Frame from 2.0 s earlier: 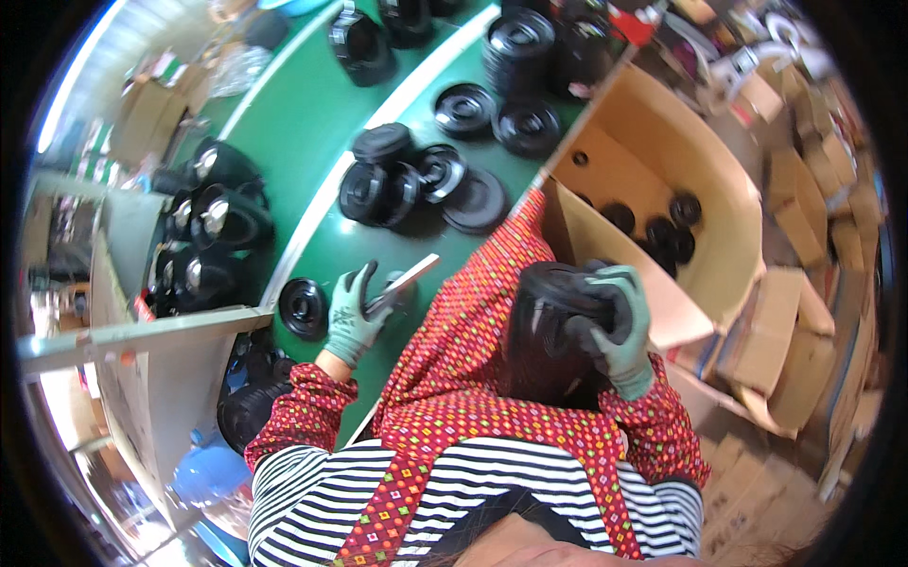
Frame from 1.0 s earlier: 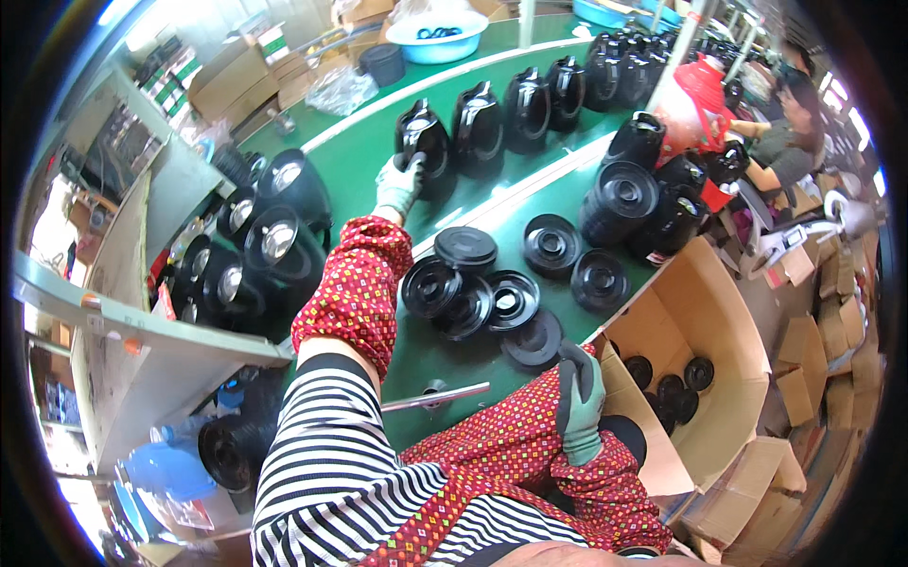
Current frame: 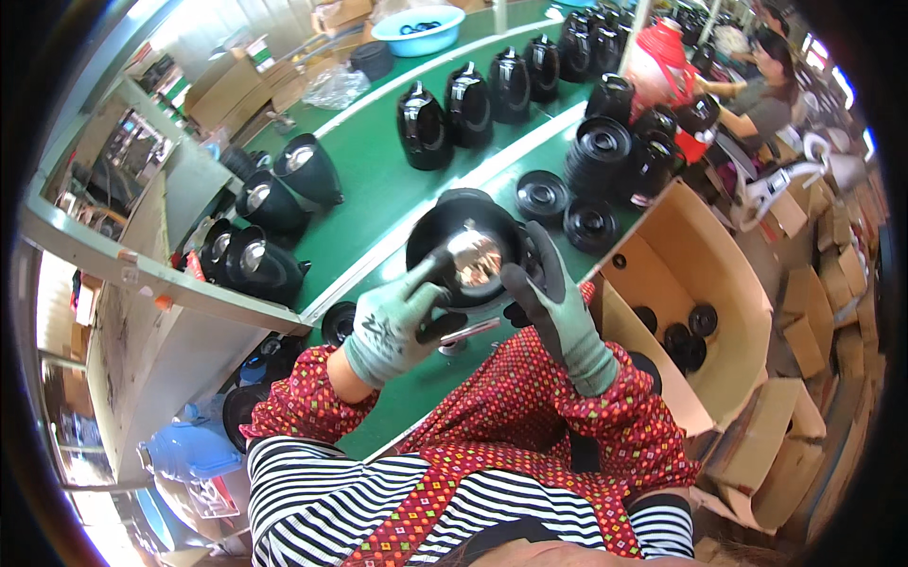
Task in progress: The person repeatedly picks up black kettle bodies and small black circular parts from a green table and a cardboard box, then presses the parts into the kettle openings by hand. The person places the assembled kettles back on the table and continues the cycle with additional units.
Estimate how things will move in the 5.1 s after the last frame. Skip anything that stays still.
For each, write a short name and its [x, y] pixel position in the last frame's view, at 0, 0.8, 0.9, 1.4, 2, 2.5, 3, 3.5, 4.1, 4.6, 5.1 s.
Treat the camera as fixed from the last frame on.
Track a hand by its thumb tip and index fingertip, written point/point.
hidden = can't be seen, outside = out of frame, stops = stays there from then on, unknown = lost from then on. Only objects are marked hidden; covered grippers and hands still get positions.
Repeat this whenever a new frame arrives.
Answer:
black kettle body: [465, 251] [472, 381] [442, 373] [458, 336] [535, 369] [557, 362] [589, 376] [589, 386] [573, 390] [630, 405] [595, 422]
black round base cap: [535, 279] [535, 279] [529, 279] [563, 276] [616, 377] [622, 388] [653, 399] [658, 411] [648, 408] [689, 367] [596, 393]
left hand: [450, 323]/[440, 299] [482, 386]/[497, 342] [474, 382]/[485, 339] [462, 341]/[471, 313] [497, 363]/[506, 325] [521, 338]/[506, 260] [531, 361]/[533, 275] [527, 351]/[543, 307] [544, 365]/[566, 356] [528, 420]/[546, 367] [426, 342]/[443, 312]
right hand: [500, 277]/[527, 229] [538, 311]/[524, 284] [519, 305]/[553, 256] [549, 289]/[567, 246] [609, 413]/[626, 328] [670, 372]/[633, 327] [671, 420]/[666, 329] [661, 434]/[672, 340] [598, 473]/[641, 375] [702, 362]/[672, 334] [601, 371]/[593, 345]

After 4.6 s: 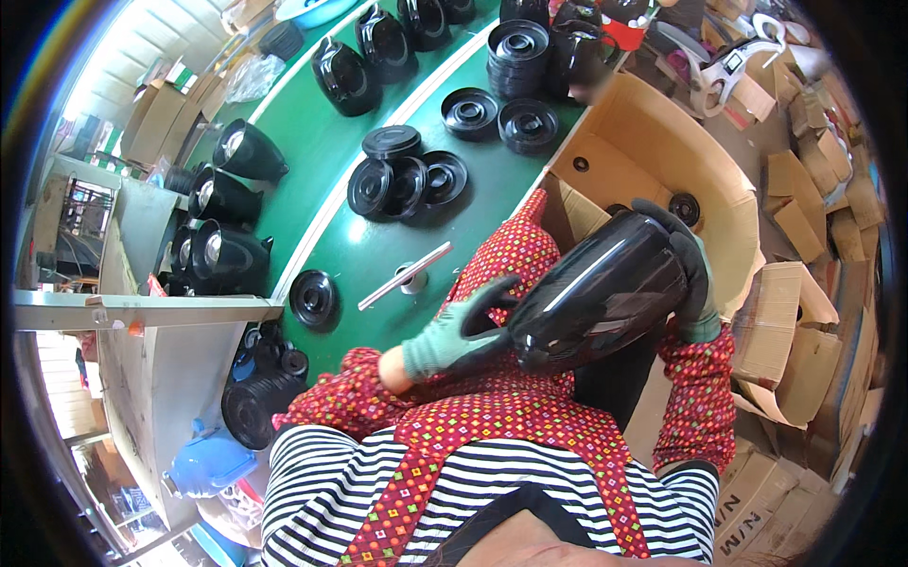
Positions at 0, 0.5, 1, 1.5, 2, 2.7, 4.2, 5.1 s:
metal T-handle wrench: [407, 276] [424, 250] [618, 194] [603, 216] [592, 229] [584, 224] [407, 273] [407, 273]
black kettle body: [599, 293] [571, 322] [604, 251] [604, 251] [604, 251] [604, 251] [532, 207] [300, 99]
black round base cap: [661, 241] [571, 292] [590, 263] [555, 265] [598, 244] [570, 269] [580, 151] hidden
left hand: [505, 338]/[511, 278] [387, 286]/[395, 251] [565, 269]/[604, 190] [648, 317]/[652, 282] [540, 266]/[547, 291] [542, 274]/[579, 213] [476, 331]/[467, 256] [303, 100]/[290, 113]
right hand: [674, 232]/[634, 209] [568, 268]/[554, 243] [563, 237]/[557, 212] [563, 256]/[547, 252] [574, 295]/[578, 245] [570, 283]/[584, 232] [604, 151]/[572, 149] [466, 240]/[458, 209]

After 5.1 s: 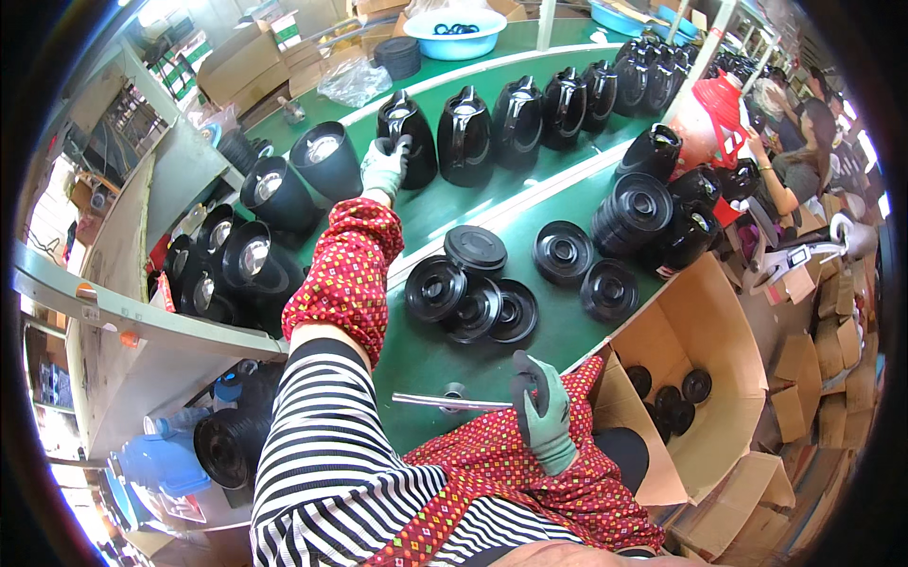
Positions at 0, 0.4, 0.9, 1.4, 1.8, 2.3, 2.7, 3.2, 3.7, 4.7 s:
black kettle body: [328, 159] [325, 169] [440, 312] [532, 453] [446, 414] [423, 392] [463, 398] [519, 456] [570, 480] [540, 452]
black round base cap: [475, 248] [475, 248] [475, 248] [475, 248] [475, 248] [473, 246] [531, 395] [604, 502] [638, 503] [593, 474]
left hand: [408, 142]/[388, 146] [335, 172]/[306, 153] [393, 371]/[392, 342] [440, 440]/[464, 370] [431, 411]/[440, 378] [423, 405]/[433, 375] [460, 422]/[472, 388] [482, 446]/[502, 412] [520, 452]/[525, 400] [498, 432]/[509, 388]
right hand: [516, 390]/[522, 358] [513, 382]/[514, 357] [521, 326]/[536, 280] [605, 452]/[575, 431] [508, 341]/[494, 324] [454, 252]/[479, 218] [511, 443]/[545, 341] [564, 546]/[626, 468] [641, 515]/[663, 438] [642, 531]/[657, 444]

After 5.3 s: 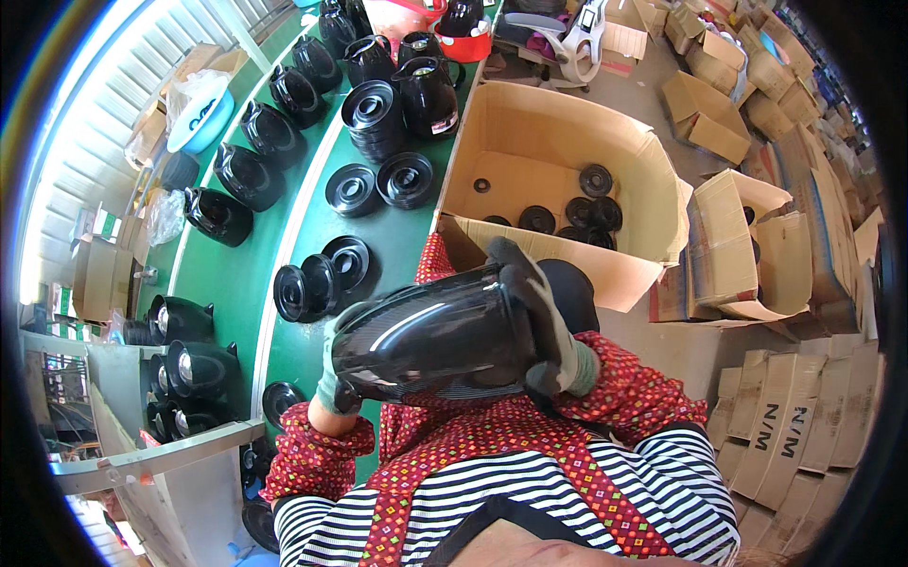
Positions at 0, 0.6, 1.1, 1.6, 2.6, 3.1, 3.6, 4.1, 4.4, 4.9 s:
metal T-handle wrench: [334, 369] [334, 369] [334, 369] [334, 369] [334, 369] [365, 348] [393, 282] [446, 277] [481, 275] [479, 281]
black kettle body: [430, 337] [441, 322] [427, 346] [403, 320] [438, 310] [498, 360] [473, 327] stops
black round base cap: [521, 323] [530, 304] [500, 333] [484, 292] [490, 308] [492, 313] [469, 304] stops
left hand: [387, 347]/[381, 311] [399, 331]/[392, 293] [439, 366]/[446, 331] [366, 310]/[359, 284] [453, 372]/[417, 323] [364, 382]/[332, 330] [367, 331]/[375, 283] [532, 337]/[552, 306] [556, 359]/[560, 318] [458, 271]/[476, 257]
right hand: [537, 335]/[509, 252] [534, 313]/[505, 244] [497, 404]/[466, 313] [475, 312]/[479, 244] [522, 287]/[496, 258] [488, 320]/[490, 297] [461, 267]/[427, 234] [474, 286]/[468, 279] [472, 299]/[462, 289] [494, 315]/[475, 275]

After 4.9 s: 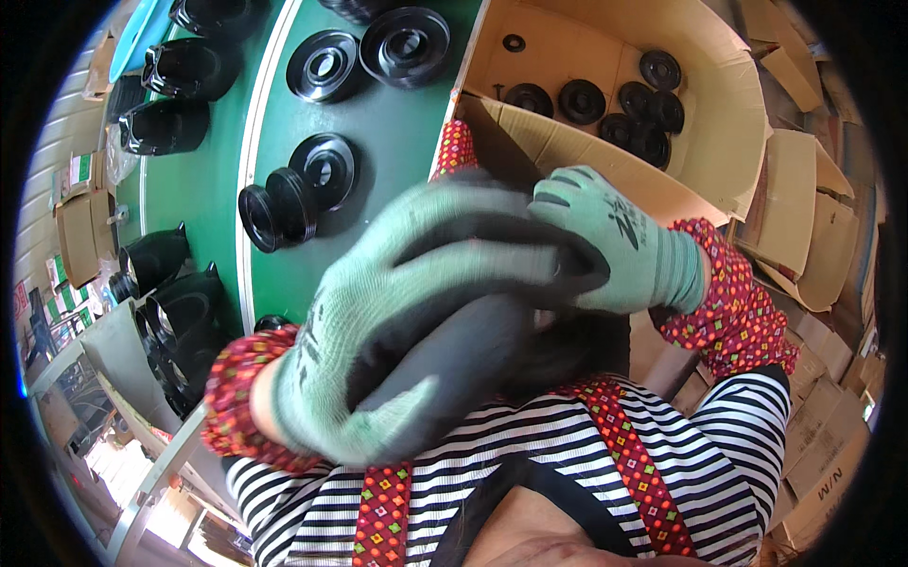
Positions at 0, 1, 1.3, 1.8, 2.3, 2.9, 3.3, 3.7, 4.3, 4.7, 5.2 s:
metal T-handle wrench: [527, 269] [517, 273] [395, 200] [327, 330] stops
black kettle body: [560, 354] [560, 354] [519, 391] [446, 293] [176, 143] [191, 122] stops
black kettle body: [153, 259] [153, 259] [153, 259] [153, 259] [153, 259] [146, 263] [149, 231] [262, 315] [357, 351] [308, 344] [303, 264]
black round base cap: [498, 295] [511, 303] [522, 312] [488, 148] hidden hidden hidden hidden hidden hidden hidden
black round base cap: [324, 170] [324, 170] [324, 170] [324, 170] [324, 170] [324, 170] [324, 170] [324, 170] [324, 170] [336, 155] [375, 341]
left hand: [507, 397]/[534, 282] [490, 242]/[513, 189] [366, 229]/[359, 206] [423, 356]/[361, 285] [200, 154]/[213, 151] [160, 217]/[140, 252] [167, 228]/[148, 236] [295, 371]/[271, 364] [362, 356]/[316, 292] [337, 342]/[302, 305] [379, 312]/[357, 264]
right hand: [535, 296]/[514, 234] [552, 270]/[542, 193] [542, 350]/[535, 279] [585, 131]/[530, 131] [398, 215]/[385, 179] [382, 243]/[367, 220] [378, 248]/[352, 214] [272, 302]/[270, 233] [377, 332]/[369, 298] [314, 184]/[334, 155] [345, 307]/[335, 269]

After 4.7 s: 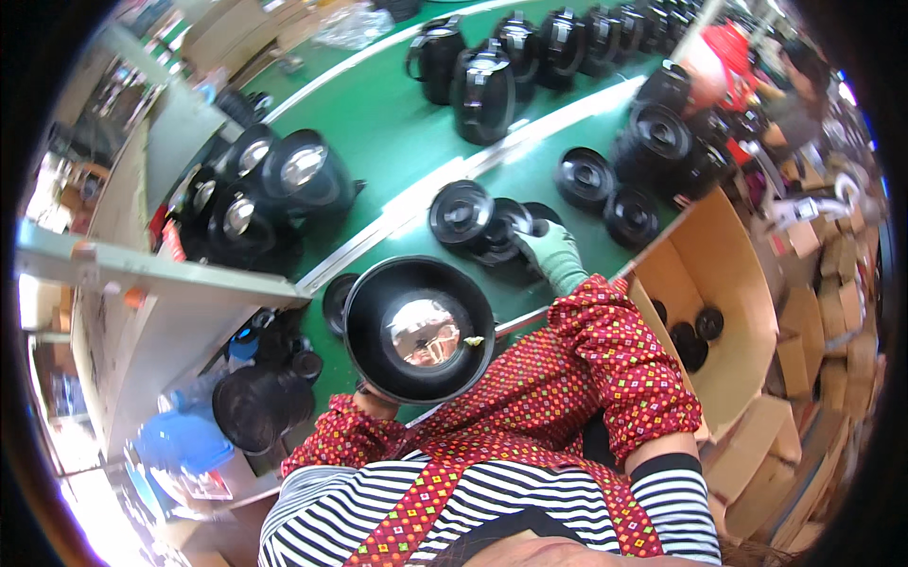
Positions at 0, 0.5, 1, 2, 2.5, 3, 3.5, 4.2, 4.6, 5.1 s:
black kettle body: [418, 330] [491, 274] [573, 323] [605, 392] [625, 395] [600, 399] [604, 390] [616, 395] [553, 389] [584, 404]
black round base cap: [538, 230] [554, 366] [650, 394] [678, 415] [675, 397] [664, 428] [673, 411] [695, 424] [692, 445] [663, 427]
left hand: [453, 350]/[446, 298] [511, 354]/[515, 310] [572, 373]/[585, 335] [557, 392]/[569, 352] [567, 365]/[566, 320] [575, 399]/[603, 365] [548, 382]/[560, 326] [559, 389]/[577, 344] [532, 397]/[539, 356] [535, 415]/[544, 373]
right hand: [511, 231]/[528, 226] [588, 329]/[569, 302] [653, 402]/[664, 341] [677, 445]/[692, 365] [706, 375]/[678, 332] [611, 469]/[671, 400] [680, 430]/[688, 355] [664, 468]/[720, 372] [665, 460]/[722, 392] [647, 471]/[679, 385]

